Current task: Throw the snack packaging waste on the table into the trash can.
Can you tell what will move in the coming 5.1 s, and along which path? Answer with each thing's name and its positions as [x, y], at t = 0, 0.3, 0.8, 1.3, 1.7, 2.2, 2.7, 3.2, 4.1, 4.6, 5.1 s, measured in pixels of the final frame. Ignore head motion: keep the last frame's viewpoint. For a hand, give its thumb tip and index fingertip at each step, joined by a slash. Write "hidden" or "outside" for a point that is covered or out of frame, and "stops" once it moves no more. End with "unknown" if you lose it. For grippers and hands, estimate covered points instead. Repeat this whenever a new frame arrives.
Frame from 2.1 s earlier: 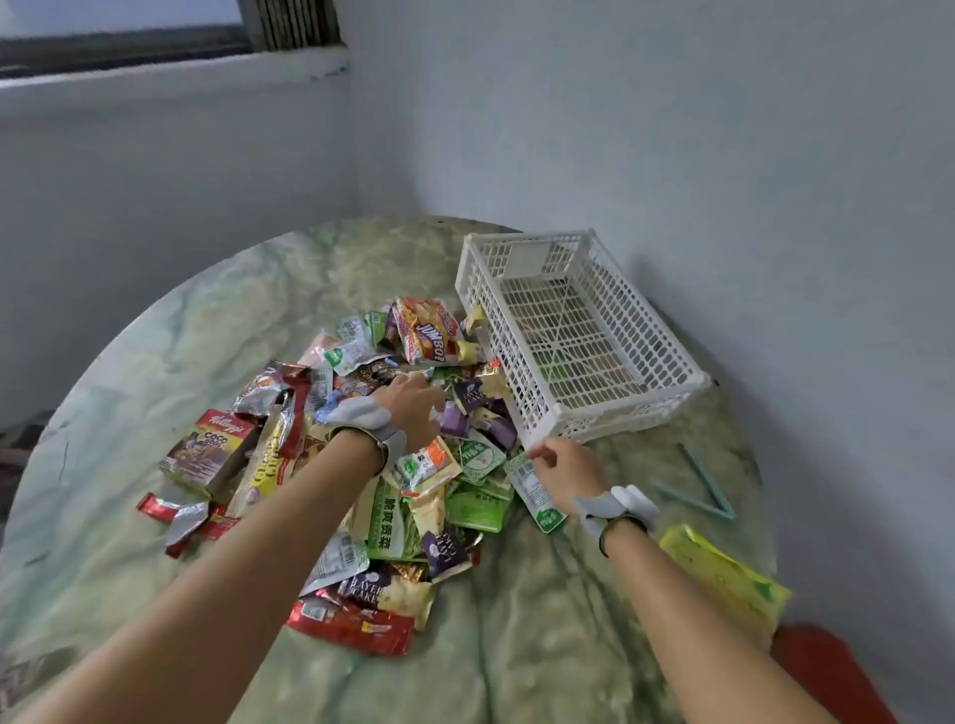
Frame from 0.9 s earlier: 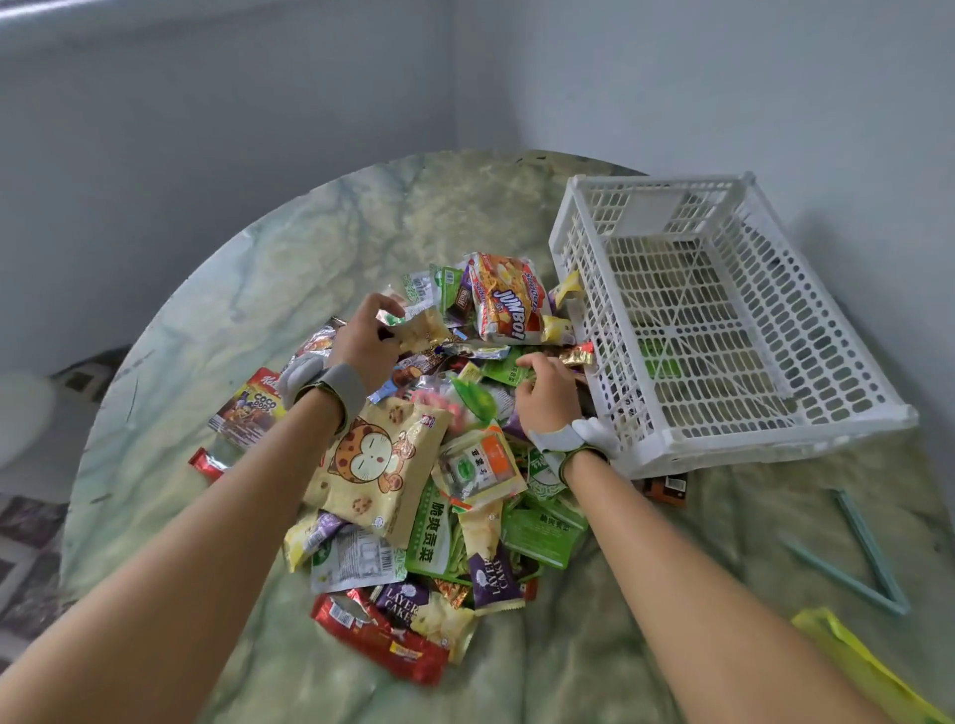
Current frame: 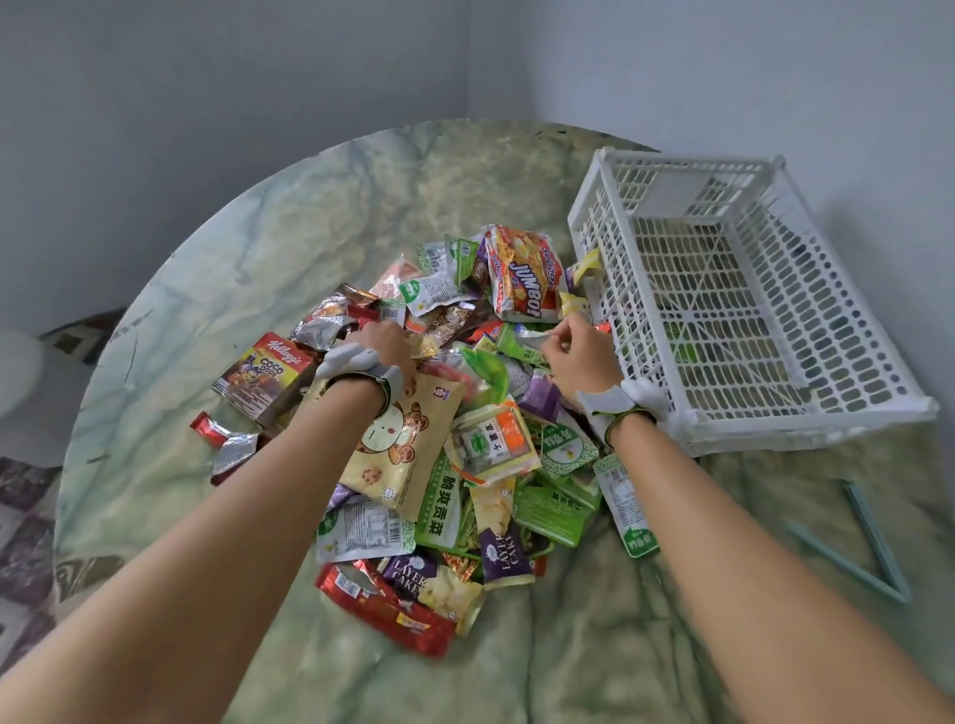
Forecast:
bunch of yellow, blue and red wrappers: [418, 346] [418, 333] [288, 303] [205, 329] [233, 437] [255, 461] [258, 466] [316, 530] [389, 607] [368, 568] [390, 535]
bunch of red and orange wrappers: [494, 442] [494, 442] [485, 448] [473, 372] [399, 355] [359, 353] [396, 430] [643, 393] [692, 484] [648, 493] [653, 494]
left hand: [403, 354]/[393, 361] [425, 340]/[402, 353] [309, 312]/[313, 338] [235, 328]/[228, 343] [207, 453]/[222, 441] [220, 482]/[241, 465] [240, 480]/[227, 464] [311, 547]/[310, 547] [377, 637]/[373, 619] [393, 582]/[355, 609] [406, 549]/[392, 569]
right hand: [557, 335]/[561, 340] [556, 379]/[543, 374] [516, 436]/[523, 430] [506, 359]/[498, 364] [381, 349]/[398, 369] [362, 364]/[345, 354] [354, 428]/[411, 411] [647, 418]/[666, 430] [693, 482]/[714, 503] [681, 534]/[682, 484] [693, 538]/[688, 512]

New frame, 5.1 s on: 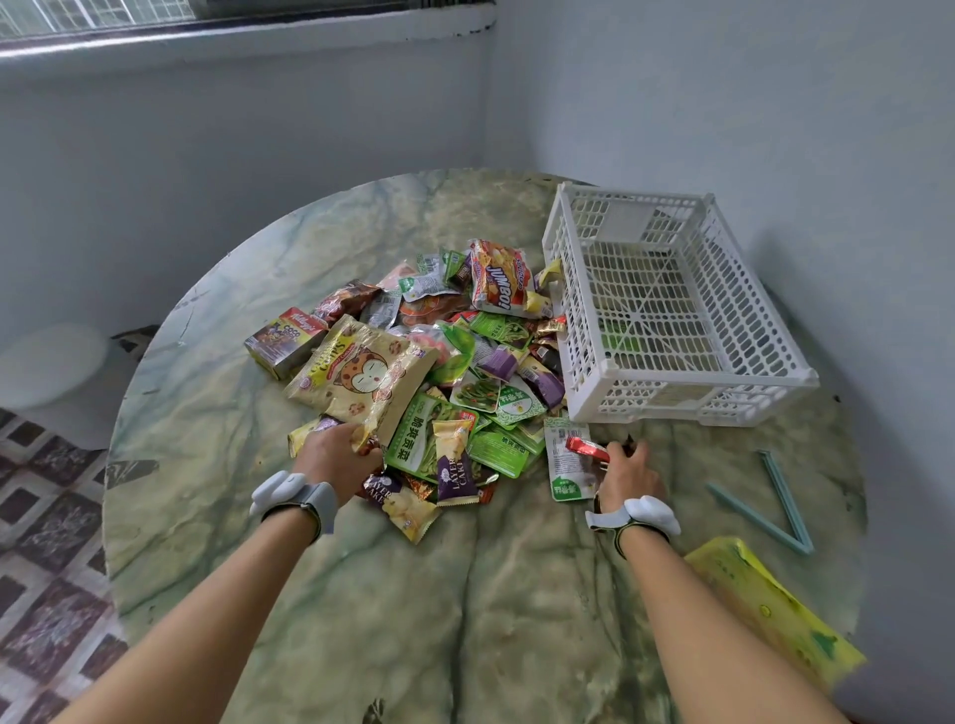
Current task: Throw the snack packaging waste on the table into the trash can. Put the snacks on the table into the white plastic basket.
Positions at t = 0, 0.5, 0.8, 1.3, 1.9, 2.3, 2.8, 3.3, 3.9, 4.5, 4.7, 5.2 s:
beige cartoon chips bag: [361, 376] [361, 376] [361, 376] [361, 376] [361, 376] [361, 376] [361, 376] [361, 376] [361, 376] [361, 376] [362, 370] [362, 353]
bunch of yellow, blue and red wrappers: [363, 440] [293, 425] [114, 451] outside [133, 552] [194, 553] [211, 558] [211, 558] [211, 558] hidden hidden hidden
bunch of red and orange wrappers: [591, 451] [479, 417] [293, 430] [60, 492] [193, 542] [228, 539] [229, 558] [229, 558] [229, 558] hidden hidden hidden
left hand: [374, 452]/[360, 460] [296, 414]/[297, 403] [115, 428]/[113, 434] outside [113, 533]/[119, 542] [182, 537]/[186, 543] [177, 516]/[191, 535] [90, 524]/[115, 528] outside [359, 394]/[339, 406] [383, 386]/[346, 409] [353, 361]/[340, 356]
right hand: [617, 480]/[615, 460] [479, 401]/[500, 385] [272, 401]/[290, 389] [32, 463]/[34, 479] [181, 521]/[202, 525] [202, 523]/[232, 526] [235, 506]/[228, 522] [160, 495]/[149, 507] [93, 399]/[91, 407] [505, 393]/[504, 407] [519, 400]/[517, 407] [482, 307]/[497, 295]

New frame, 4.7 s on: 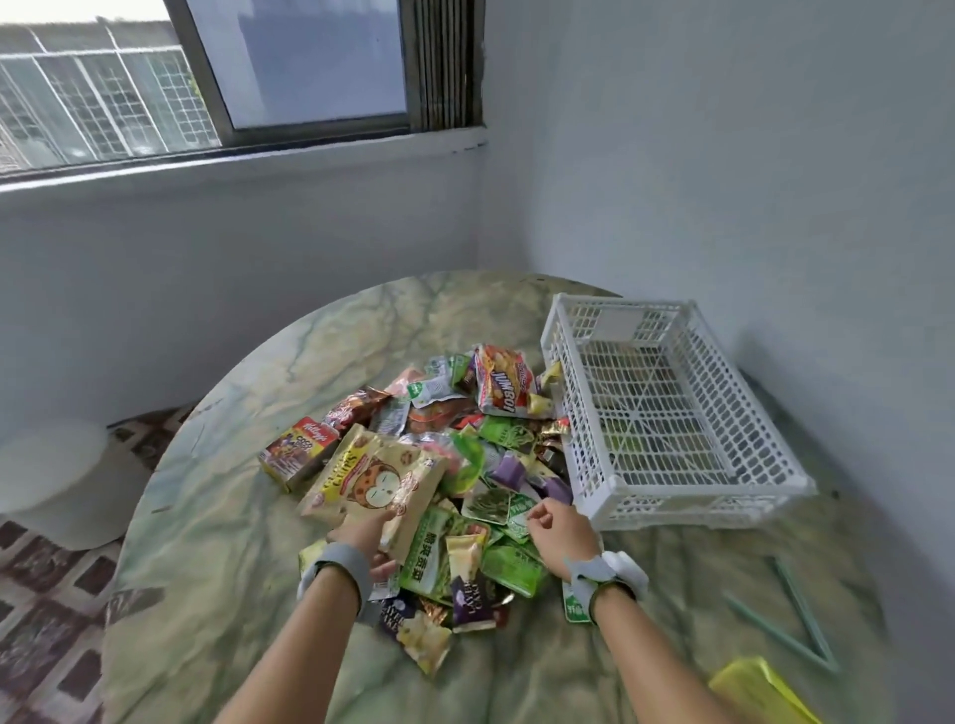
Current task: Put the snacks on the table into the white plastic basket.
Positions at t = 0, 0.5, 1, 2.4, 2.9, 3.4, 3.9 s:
white plastic basket: [661, 413] [661, 413] [661, 413] [652, 416] [705, 363] [692, 408] [695, 400]
beige cartoon chips bag: [376, 485] [377, 470] [380, 439] [696, 436] stops
orange Jumbo snack bag: [504, 381] [499, 377] [488, 364] [850, 369] [850, 369] [850, 369] [759, 394]
left hand: [399, 507]/[360, 529] [368, 481]/[354, 472] [371, 449]/[366, 426] [609, 433]/[596, 424] [685, 424]/[673, 410] [689, 450]/[658, 442] [618, 433]/[605, 441]
right hand: [532, 518]/[531, 525] [490, 418]/[504, 404] [509, 383]/[510, 397] [792, 451]/[787, 443] [866, 361]/[866, 347] [817, 419]/[822, 408] [727, 394]/[724, 379]

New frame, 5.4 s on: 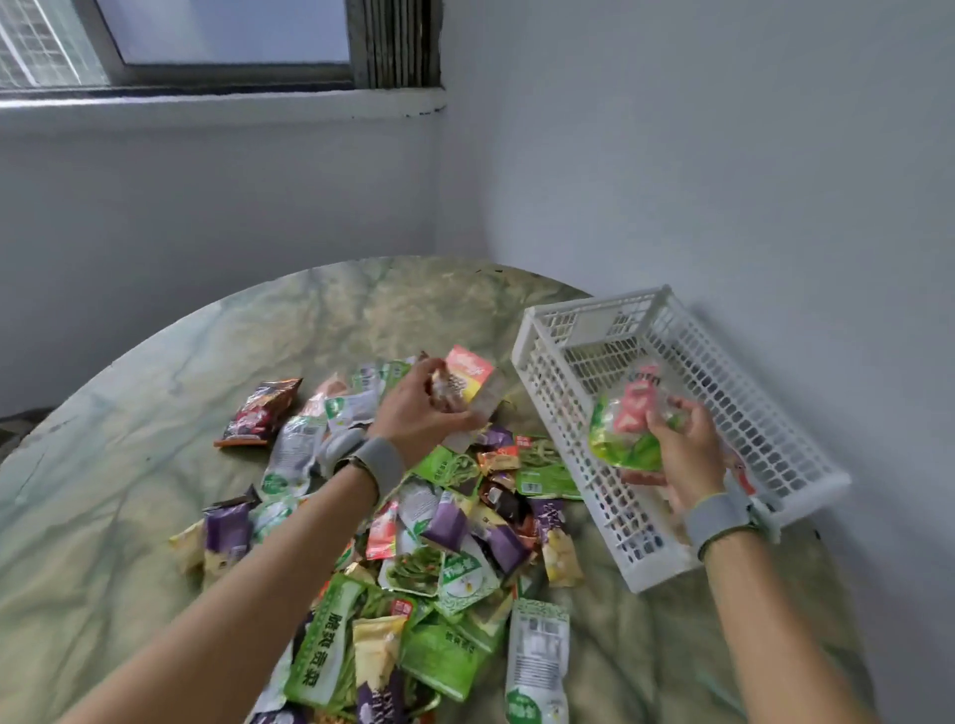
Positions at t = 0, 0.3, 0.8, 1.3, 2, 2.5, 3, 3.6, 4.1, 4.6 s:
small Coco Pops cereal box: [463, 382] [641, 347] [659, 387] stops
green and pink clear pouch: [634, 418] [688, 390] [626, 358] stops
green vegetable snack packet: [446, 467] [446, 467] [446, 467] [446, 467] [476, 447] [725, 403] [735, 479] stops
small green and white packet: hidden hidden hidden hidden [332, 475] [590, 434] [673, 486] stops
handful of mixed small snack packets: hidden hidden hidden hidden hidden hidden hidden [386, 564] [374, 564] [422, 472]
handful of yellow and dark snack packets: hidden hidden hidden hidden hidden hidden hidden [500, 523] [489, 536] [575, 487]
left hand: [488, 417]/[447, 361] [667, 390]/[619, 329] [490, 421]/[474, 395] [369, 460]/[342, 405] [327, 459]/[335, 462] [598, 396]/[602, 384] [546, 453]/[546, 438] [394, 629]/[408, 525] [370, 564]/[386, 542] [436, 469]/[437, 459]
right hand: [642, 403]/[657, 397] [730, 415]/[768, 367] [694, 406]/[688, 405] [495, 415]/[501, 408] [487, 460]/[493, 431] [731, 414]/[742, 415] [786, 455]/[766, 448] [436, 616]/[474, 508] [455, 587]/[482, 538] [571, 511]/[580, 476]

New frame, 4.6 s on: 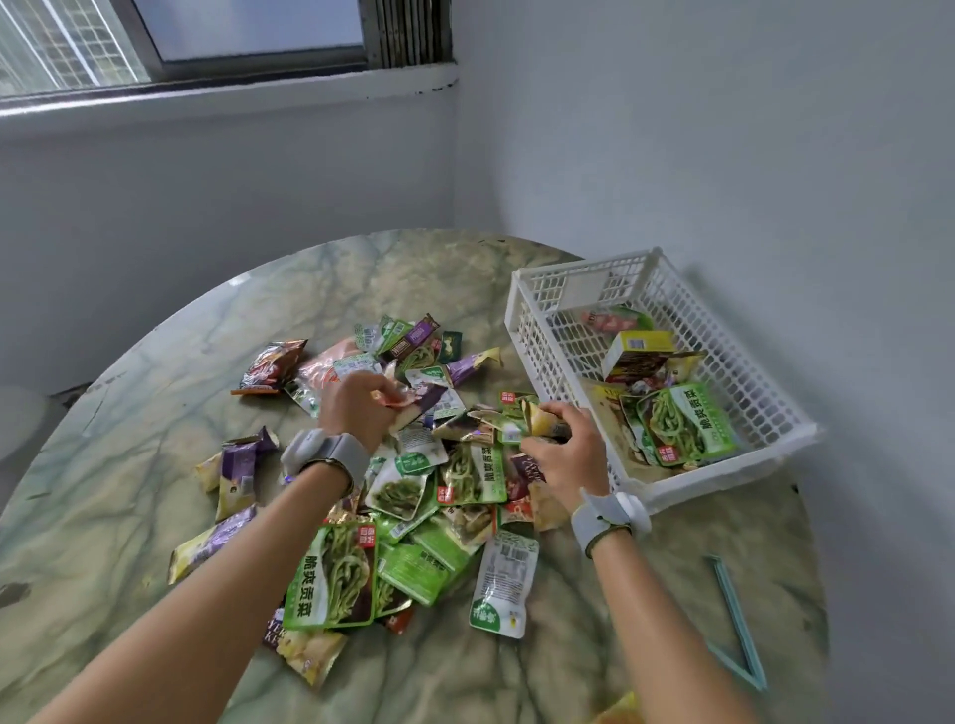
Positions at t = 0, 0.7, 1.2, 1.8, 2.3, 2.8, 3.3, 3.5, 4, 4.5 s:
handful of mixed small snack packets: [391, 406] [581, 371] [623, 378] [610, 379] [617, 398] [617, 398] hidden hidden hidden hidden
handful of yellow and dark snack packets: [530, 424] [680, 356] [666, 357] [659, 369] [659, 369] [659, 369] hidden hidden hidden hidden
large green vegetable snack packet: [331, 575] [331, 575] [331, 575] [331, 575] [331, 575] [356, 547] [474, 414] [584, 387] [687, 441] [687, 441]
handful of green snack packets: hidden hidden hidden hidden [450, 534] [431, 508] [612, 374] [728, 339] [717, 376] [717, 376]
left hand: [406, 406]/[406, 396] [614, 395]/[622, 397] [644, 394]/[645, 400] [610, 394]/[602, 386] [400, 534]/[392, 459] [344, 515]/[383, 479] [492, 387]/[480, 361] [601, 362]/[581, 344] [588, 398]/[585, 384] [400, 519]/[382, 438]
right hand: [523, 443]/[534, 414] [677, 375]/[692, 349] [662, 354]/[692, 342] [691, 388]/[660, 386] [483, 501]/[470, 458] [484, 511]/[441, 485] [622, 400]/[626, 404] [726, 368]/[743, 362] [765, 404]/[749, 401] [508, 467]/[511, 424]

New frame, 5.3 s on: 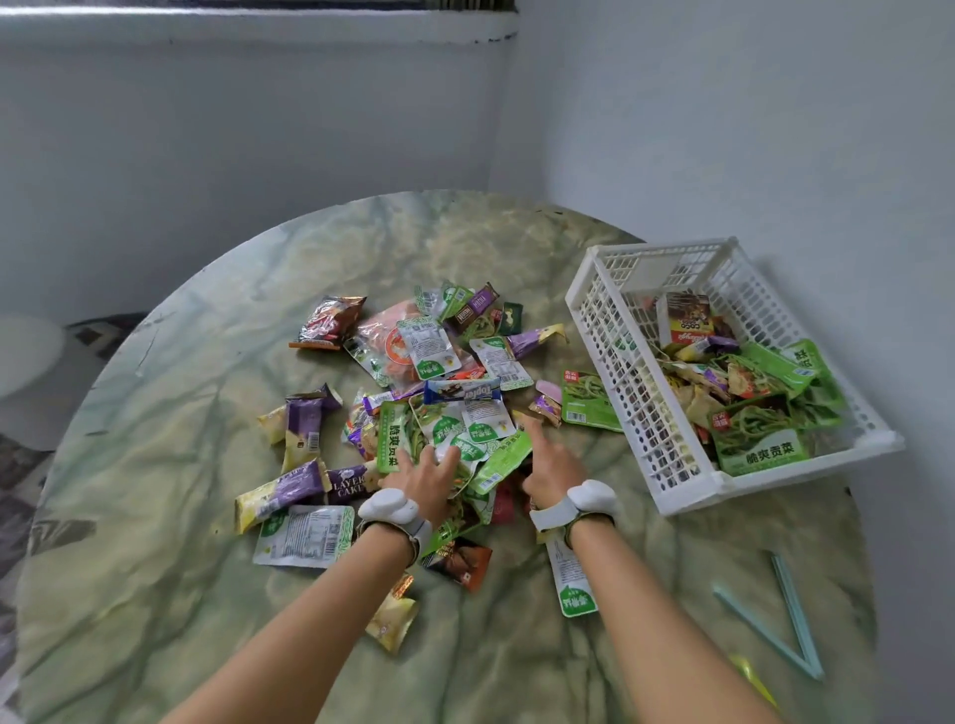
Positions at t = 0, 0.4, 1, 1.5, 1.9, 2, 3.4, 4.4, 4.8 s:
green vegetable snack packets: [445, 515] [435, 475] [717, 356] [649, 332] stops
handful of green and purple packets: [507, 460] [534, 448] [869, 342] [776, 383] [732, 338] stops
handful of purple and yellow cake packets: [303, 428] [303, 428] [303, 428] [303, 428] [303, 428] [303, 428] [309, 421] [489, 321] [734, 363]
handful of blue, red and green packets: [464, 406] [464, 406] [464, 406] [464, 406] [464, 406] [464, 406] [432, 403] [648, 369] [796, 372]
left hand: [429, 495]/[446, 448] [439, 468]/[436, 442] [770, 345]/[716, 333] [742, 439]/[736, 399] unknown
right hand: [538, 476]/[519, 417] [574, 456]/[550, 438] [868, 338]/[875, 324] [792, 419]/[782, 408] [777, 384]/[754, 375] [806, 384]/[778, 380] [414, 446]/[432, 395] [652, 392]/[656, 366] [785, 396]/[803, 363]

